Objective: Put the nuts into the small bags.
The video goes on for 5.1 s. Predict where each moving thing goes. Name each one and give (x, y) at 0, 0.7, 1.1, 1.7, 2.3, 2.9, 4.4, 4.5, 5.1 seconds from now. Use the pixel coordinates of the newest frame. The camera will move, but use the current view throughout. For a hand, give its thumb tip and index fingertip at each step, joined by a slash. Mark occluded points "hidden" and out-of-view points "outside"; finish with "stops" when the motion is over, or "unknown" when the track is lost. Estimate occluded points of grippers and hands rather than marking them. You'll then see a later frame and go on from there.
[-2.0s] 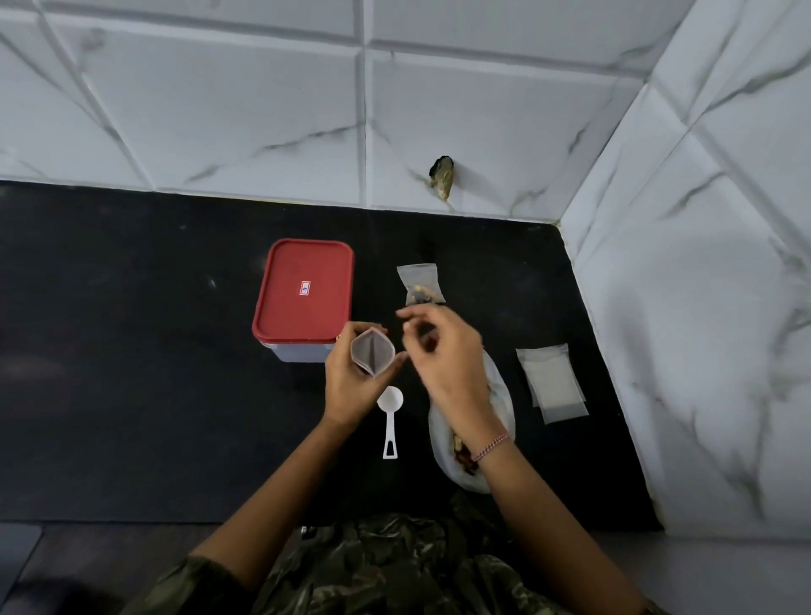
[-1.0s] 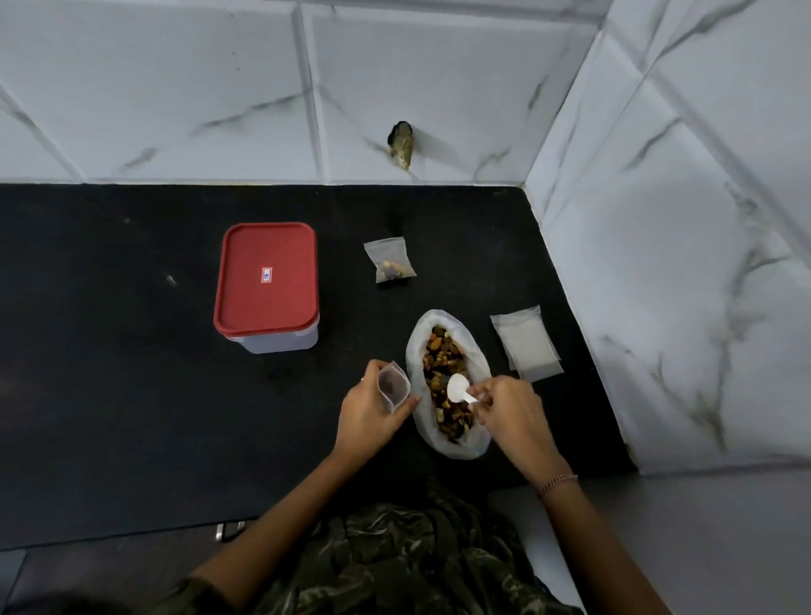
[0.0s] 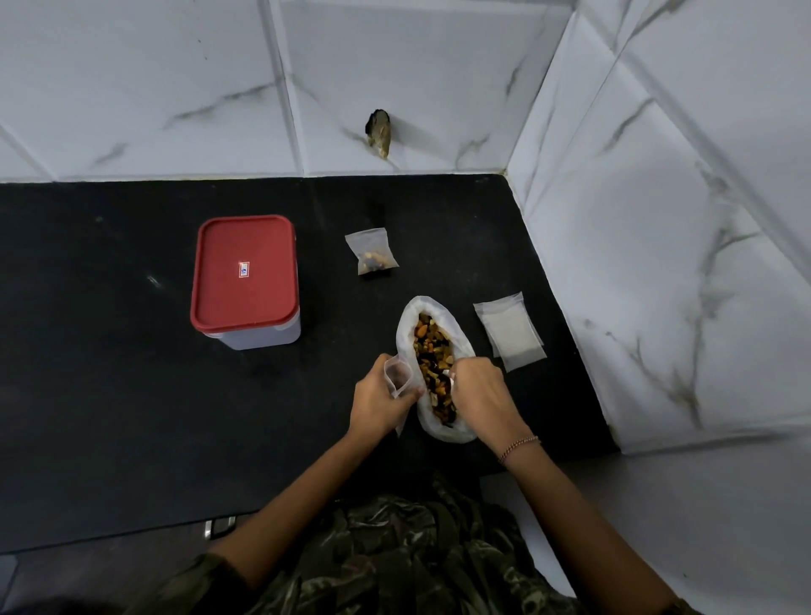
white plastic measuring spoon: (452, 375) (458, 370) (465, 367) (413, 336) (390, 334) (462, 359) (472, 361) (474, 362) (485, 358)
small clear zip bag: (398, 378) (404, 376) (399, 375) (386, 345) (378, 342) (389, 356) (412, 365) (417, 363) (419, 359)
left hand: (422, 385)/(404, 363) (422, 386)/(408, 363) (417, 380)/(395, 363) (413, 352)/(389, 323) (411, 333)/(378, 312) (416, 364)/(382, 336) (425, 369)/(412, 353) (428, 365)/(417, 351) (439, 368)/(417, 344)
right hand: (451, 384)/(463, 374) (462, 366)/(456, 361) (475, 372)/(469, 366) (425, 341)/(420, 331) (412, 365)/(400, 340) (464, 375)/(462, 354) (485, 363)/(481, 355) (487, 363)/(482, 356) (494, 363)/(492, 354)

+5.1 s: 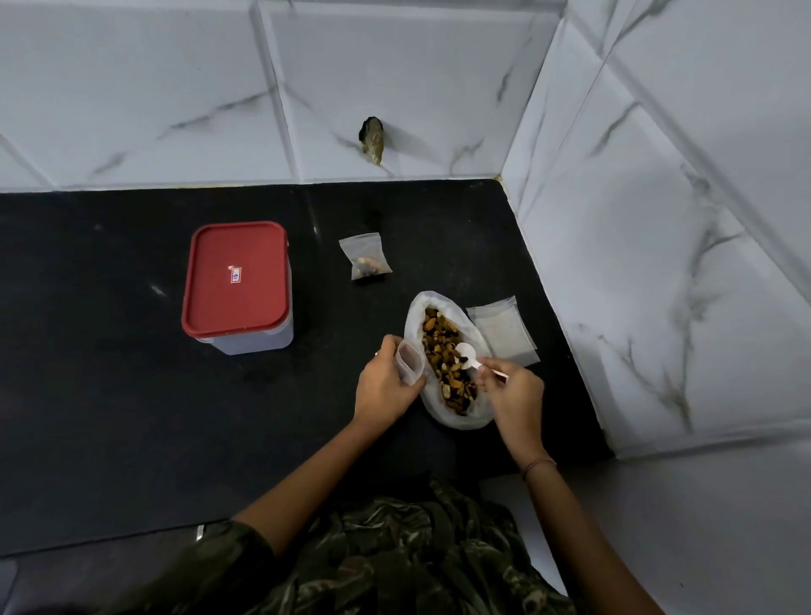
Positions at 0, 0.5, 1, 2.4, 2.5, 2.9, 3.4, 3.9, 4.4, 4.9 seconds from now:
white plastic measuring spoon: (475, 361) (466, 360) (467, 368) (458, 364) (460, 365) (471, 353) (415, 333) (395, 329) (462, 340) (457, 355)
small clear zip bag: (409, 363) (408, 365) (409, 367) (410, 370) (409, 368) (397, 355) (388, 334) (385, 335) (388, 337) (405, 361)
left hand: (429, 372)/(408, 348) (427, 376)/(408, 350) (428, 378)/(411, 354) (427, 378)/(413, 355) (426, 377)/(412, 354) (418, 367)/(397, 336) (417, 341)/(390, 318) (413, 330)/(387, 309) (411, 344)/(388, 324) (427, 365)/(406, 348)
right hand: (485, 366)/(484, 358) (470, 361)/(467, 352) (478, 366)/(472, 362) (465, 362)/(461, 357) (469, 362)/(464, 358) (482, 360)/(480, 354) (424, 337)/(423, 324) (415, 357)/(404, 332) (468, 349)/(469, 335) (462, 358)/(456, 349)

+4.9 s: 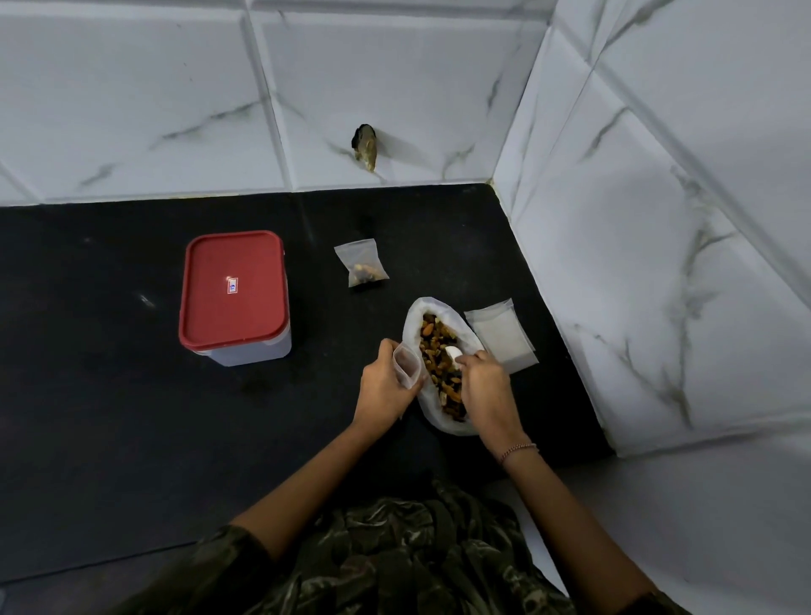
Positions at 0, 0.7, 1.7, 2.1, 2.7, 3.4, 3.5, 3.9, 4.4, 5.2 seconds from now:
white plastic measuring spoon: (457, 359) (453, 367) (429, 337) (395, 335) (393, 331) (383, 380) stops
small clear zip bag: (405, 366) (410, 369) (397, 344) (384, 341) (362, 334) (330, 334) (330, 332) (358, 312) (362, 307) (363, 291)
left hand: (428, 370)/(406, 354) (425, 372)/(410, 358) (422, 348)/(400, 328) (408, 338)/(382, 317) (383, 339)/(357, 319) (357, 345)/(326, 319) (363, 337)/(329, 315) (346, 296)/(337, 298) (343, 280)/(349, 295) (341, 269)/(348, 277)
right hand: (462, 362)/(456, 353) (457, 365)/(454, 358) (442, 343)/(438, 336) (410, 358)/(402, 337) (398, 348)/(401, 329) (373, 398)/(380, 376) (362, 387)/(373, 347) (366, 329)/(362, 329) (365, 283)/(360, 281) (368, 270)/(365, 273)

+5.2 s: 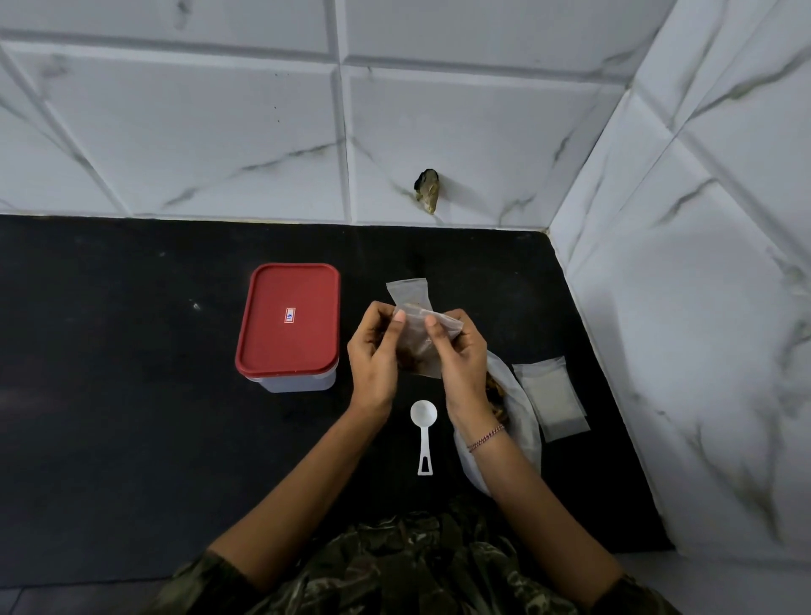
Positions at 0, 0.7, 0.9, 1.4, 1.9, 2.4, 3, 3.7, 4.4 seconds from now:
small clear zip bag: (421, 340) (428, 341) (428, 341) (420, 340) (425, 344) (427, 341) (427, 322) (417, 308) (413, 300)
left hand: (401, 315)/(408, 325) (412, 315)/(415, 313) (412, 315)/(417, 315) (400, 310)/(408, 314) (421, 317)/(419, 314) (418, 313)/(419, 317) (419, 323)/(417, 319) (399, 305)/(384, 291) (404, 321)/(401, 293)
right hand: (427, 319)/(425, 322) (419, 320)/(419, 316) (419, 319)/(420, 313) (426, 322)/(424, 313) (430, 318)/(428, 315) (447, 312)/(430, 325) (445, 293)/(434, 308) (434, 284)/(438, 281) (412, 313)/(407, 292)

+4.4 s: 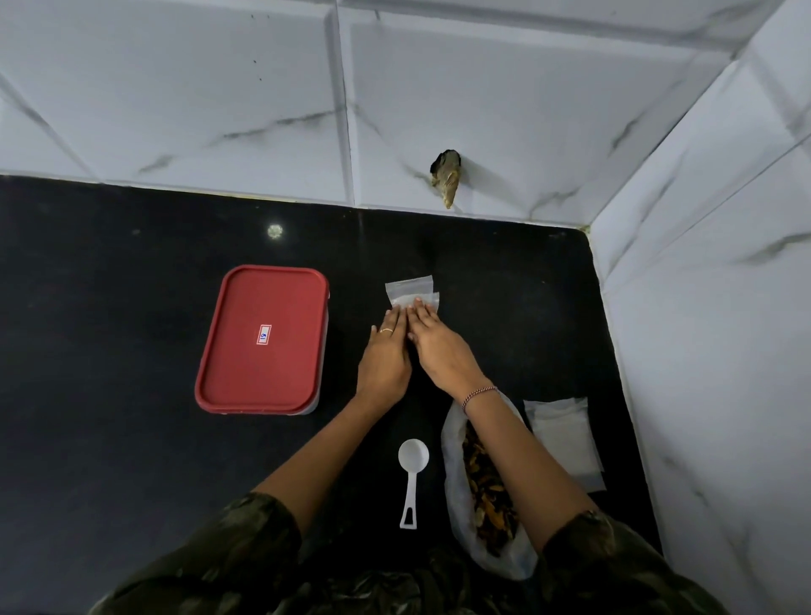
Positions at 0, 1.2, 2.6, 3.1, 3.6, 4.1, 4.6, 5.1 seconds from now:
small clear zip bag: (416, 311) (437, 325) stops
small clear zip bag: (565, 439) (565, 439) (567, 434) (555, 429) (501, 417) (444, 385) (448, 394) (420, 400)
left hand: (403, 337)/(402, 302) (433, 357)/(430, 311) (591, 473)/(560, 435) (536, 416)/(540, 413) (481, 402)/(488, 389) (436, 392)/(442, 352) (438, 392)/(446, 368) (409, 397)/(424, 375)
right hand: (412, 330)/(409, 302) (457, 357)/(455, 310) (588, 459)/(600, 441) (603, 425)/(603, 425) (534, 417)/(531, 415) (475, 419)/(503, 392) (455, 415)/(452, 385) (418, 439)/(414, 418)

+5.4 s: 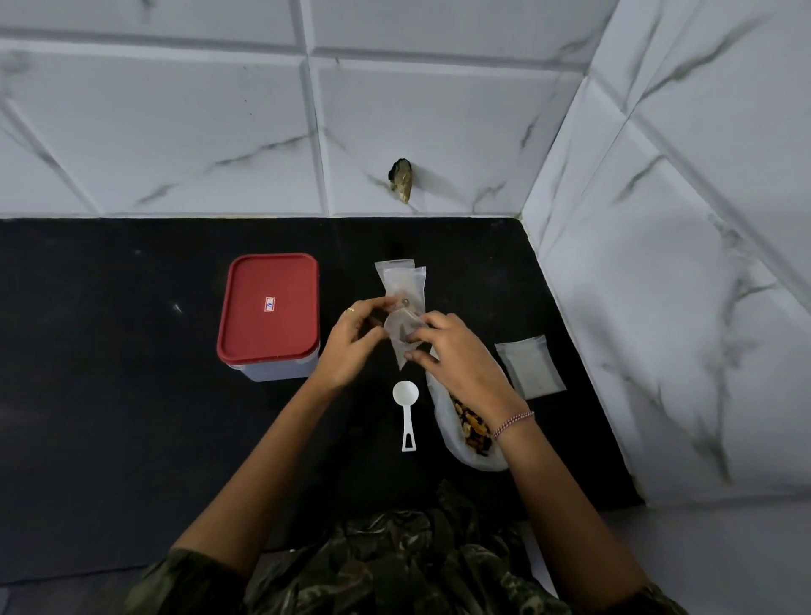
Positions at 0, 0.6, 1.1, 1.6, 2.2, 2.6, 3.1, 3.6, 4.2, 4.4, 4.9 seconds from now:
white plastic measuring spoon: (407, 408) (407, 408) (404, 406) (491, 377) (478, 385) (477, 388) (495, 385) (465, 365) (422, 360) (424, 357) (500, 384)
small clear zip bag: (403, 335) (376, 370) (371, 381) (402, 390) (432, 394) (433, 393) (430, 393) (422, 378) (412, 364) (411, 363) (419, 371)
left hand: (392, 330)/(396, 300) (410, 380)/(388, 351) (409, 394)/(380, 362) (429, 403)/(406, 371) (453, 406)/(435, 378) (453, 407)/(437, 379) (450, 407)/(436, 379) (445, 390)/(427, 362) (435, 366)/(410, 339) (436, 363)/(408, 336) (443, 379)/(420, 352)
right hand: (406, 349)/(400, 328) (404, 375)/(400, 346) (405, 407)/(404, 387) (494, 381)/(491, 360) (484, 379)/(482, 379) (483, 379)/(479, 380) (503, 380)/(498, 379) (474, 366)/(470, 361) (441, 383)/(431, 364) (441, 373)/(436, 357) (508, 382)/(504, 376)

